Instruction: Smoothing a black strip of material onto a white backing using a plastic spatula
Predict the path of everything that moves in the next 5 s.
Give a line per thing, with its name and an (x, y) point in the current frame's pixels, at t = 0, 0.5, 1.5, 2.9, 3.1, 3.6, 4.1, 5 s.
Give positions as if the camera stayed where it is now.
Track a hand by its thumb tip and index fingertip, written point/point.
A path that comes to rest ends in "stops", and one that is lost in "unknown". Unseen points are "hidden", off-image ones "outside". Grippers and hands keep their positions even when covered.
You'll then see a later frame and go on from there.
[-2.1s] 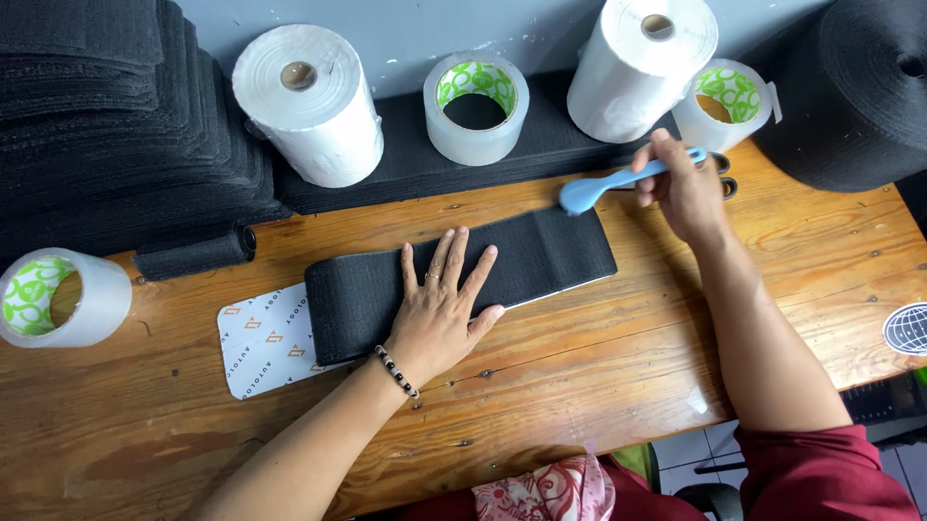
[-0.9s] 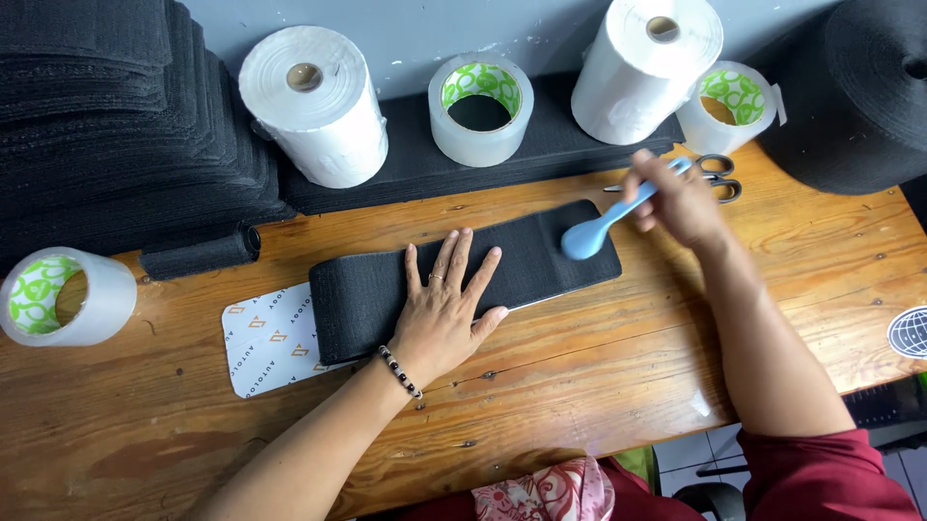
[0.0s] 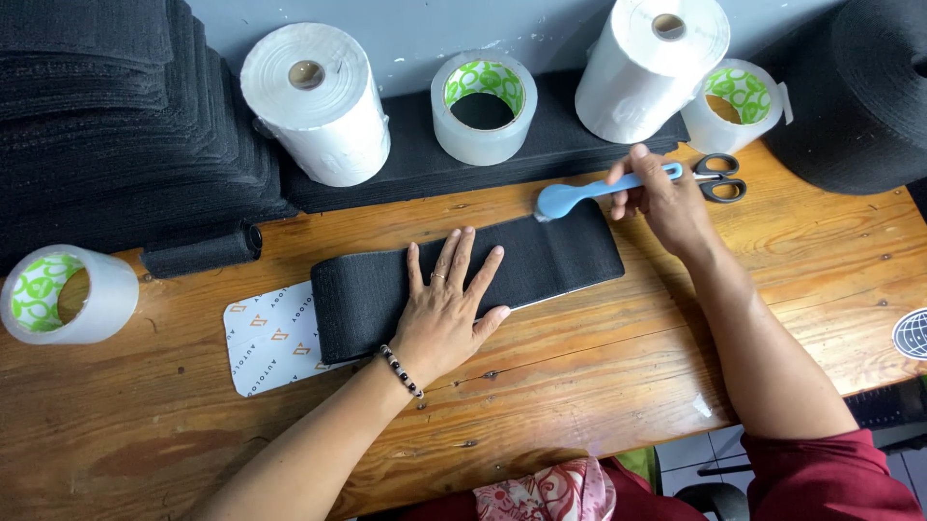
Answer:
light blue plastic brush: (592, 190) (628, 178) (648, 208) (644, 193) (635, 185) (586, 203) (577, 206) (587, 239)
right hand: (634, 146)/(604, 175) (674, 126)/(643, 162) (673, 139)/(656, 184) (674, 131)/(654, 173) (672, 128)/(647, 167) (625, 158)/(596, 194) (620, 154)/(590, 191) (608, 175)/(591, 223)

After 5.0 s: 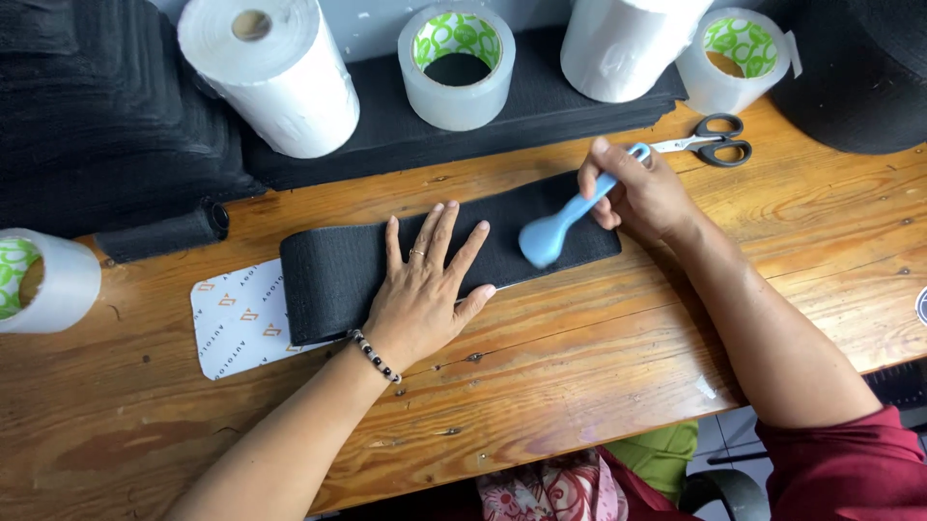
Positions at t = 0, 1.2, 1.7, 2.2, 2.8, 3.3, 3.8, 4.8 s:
light blue plastic brush: (575, 210) (565, 179) (579, 196) (566, 222) (577, 225) (576, 203) (561, 195) (547, 185)
left hand: (491, 290)/(487, 225) (488, 292)/(484, 226) (481, 286)/(481, 217) (479, 283)/(473, 218) (481, 286)/(474, 222) (481, 286)/(474, 221) (477, 286)/(475, 222) (480, 290)/(462, 213)
right hand: (596, 137)/(579, 192) (601, 137)/(578, 166) (613, 159)/(590, 184) (591, 178)/(574, 215) (602, 182)/(583, 210) (604, 158)/(583, 191) (592, 161)/(568, 189) (579, 160)/(559, 185)

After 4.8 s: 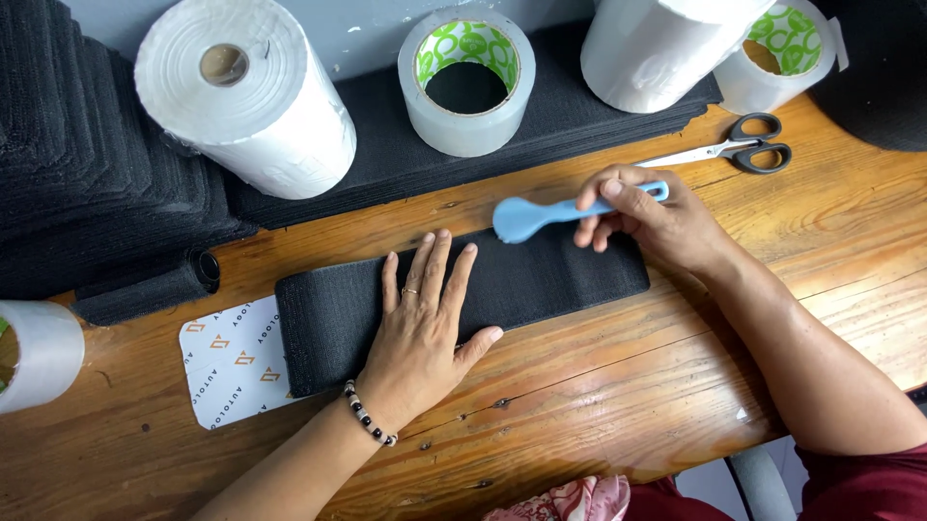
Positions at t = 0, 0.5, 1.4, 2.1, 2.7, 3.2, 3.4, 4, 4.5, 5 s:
light blue plastic brush: (566, 211) (601, 210) (582, 199) (584, 289) (597, 247) (611, 254) (613, 200) (596, 209) (575, 250) (584, 284)
right hand: (603, 185)/(579, 210) (637, 161)/(613, 199) (623, 171)/(593, 197) (594, 245)/(594, 287) (619, 197)/(611, 240) (625, 203)/(622, 245) (649, 144)/(626, 185) (632, 161)/(609, 199) (600, 204)/(587, 247) (592, 238)/(595, 281)

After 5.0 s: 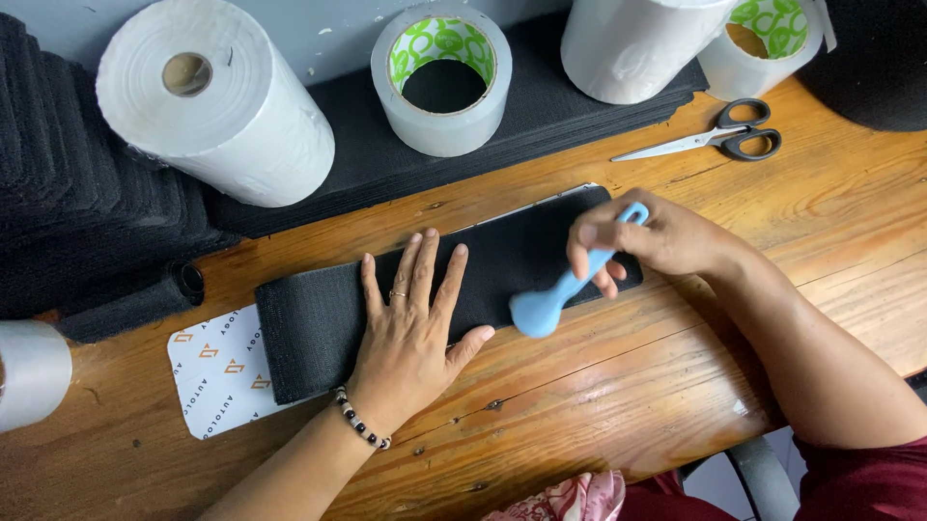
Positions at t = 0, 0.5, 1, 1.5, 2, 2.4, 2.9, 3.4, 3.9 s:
light blue plastic brush: (571, 282) (594, 268) (600, 260) (591, 284) (552, 212) (565, 200) (575, 258) (585, 275) (593, 270)
black fabric strip: (449, 292) (449, 292) (448, 291) (450, 291) (470, 291) (482, 276) (469, 277) stops
white printed backing card: (401, 310) (401, 310) (401, 310) (401, 310) (428, 308) (434, 288) stops
left hand: (490, 330)/(463, 248) (492, 330)/(463, 248) (492, 329)/(463, 248) (493, 329)/(464, 248) (510, 331)/(479, 249) (455, 338)/(447, 260) stops
right hand: (577, 235)/(583, 279) (601, 221)/(606, 265) (608, 212)/(612, 254) (595, 242)/(602, 282) (585, 174)/(569, 205) (599, 163)/(584, 193) (586, 214)/(588, 248) (589, 229)/(595, 268) (598, 223)/(602, 266)

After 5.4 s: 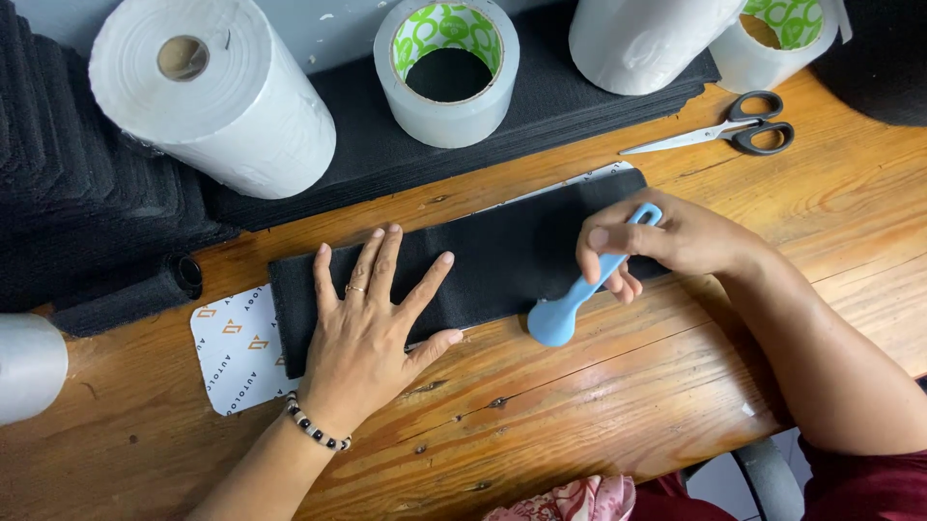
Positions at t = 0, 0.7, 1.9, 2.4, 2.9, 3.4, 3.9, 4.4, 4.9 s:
light blue plastic brush: (587, 285) (579, 185) (564, 197) (565, 202) (566, 201) (566, 199) (568, 192) (568, 182) (564, 193)
black fabric strip: (471, 271) (479, 269) (501, 260) (501, 271) (486, 275) (485, 272) stops
white printed backing card: (429, 284) (441, 281) (469, 269) stops
left hand: (460, 335)/(450, 254) (472, 331)/(461, 251) (457, 304)/(427, 217) (346, 307)/(350, 233) (324, 323)/(293, 295) (469, 351)/(458, 272) (474, 335)/(486, 269) stops
right hand: (590, 240)/(596, 283) (617, 144)/(589, 182) (602, 151)/(580, 188) (602, 153)/(580, 192) (604, 151)/(581, 191) (603, 151)/(579, 190) (614, 142)/(585, 182) (638, 136)/(584, 175) (608, 154)/(579, 188)

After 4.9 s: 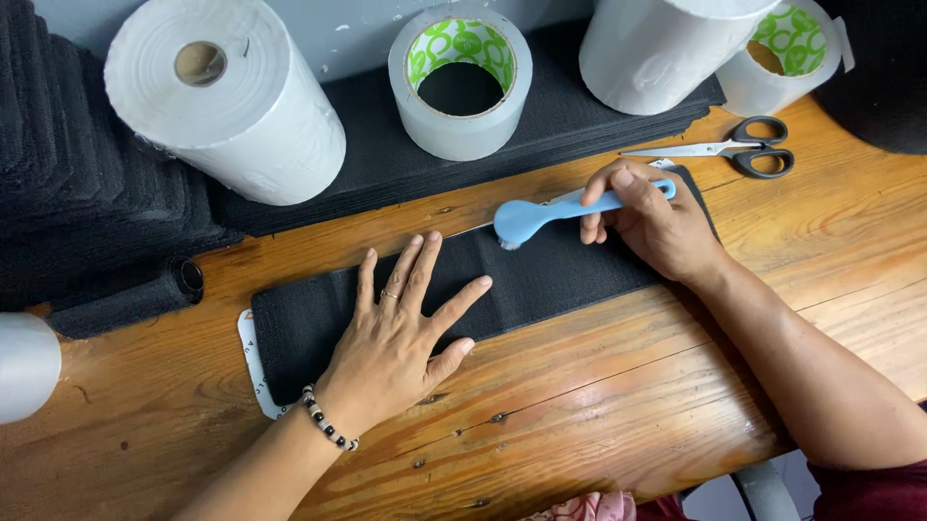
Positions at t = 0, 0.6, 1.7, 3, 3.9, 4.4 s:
light blue plastic brush: (571, 208) (569, 203) (570, 263) (560, 212) (555, 233) (568, 255)
left hand: (471, 344)/(488, 277) (465, 342)/(485, 279) (459, 343)/(479, 270) (460, 339)/(475, 274) (459, 342)/(463, 268) (458, 341)/(466, 268)
right hand: (616, 172)/(585, 205) (616, 169)/(583, 199) (591, 215)/(584, 259) (607, 175)/(572, 207) (598, 194)/(571, 231) (596, 206)/(582, 251)

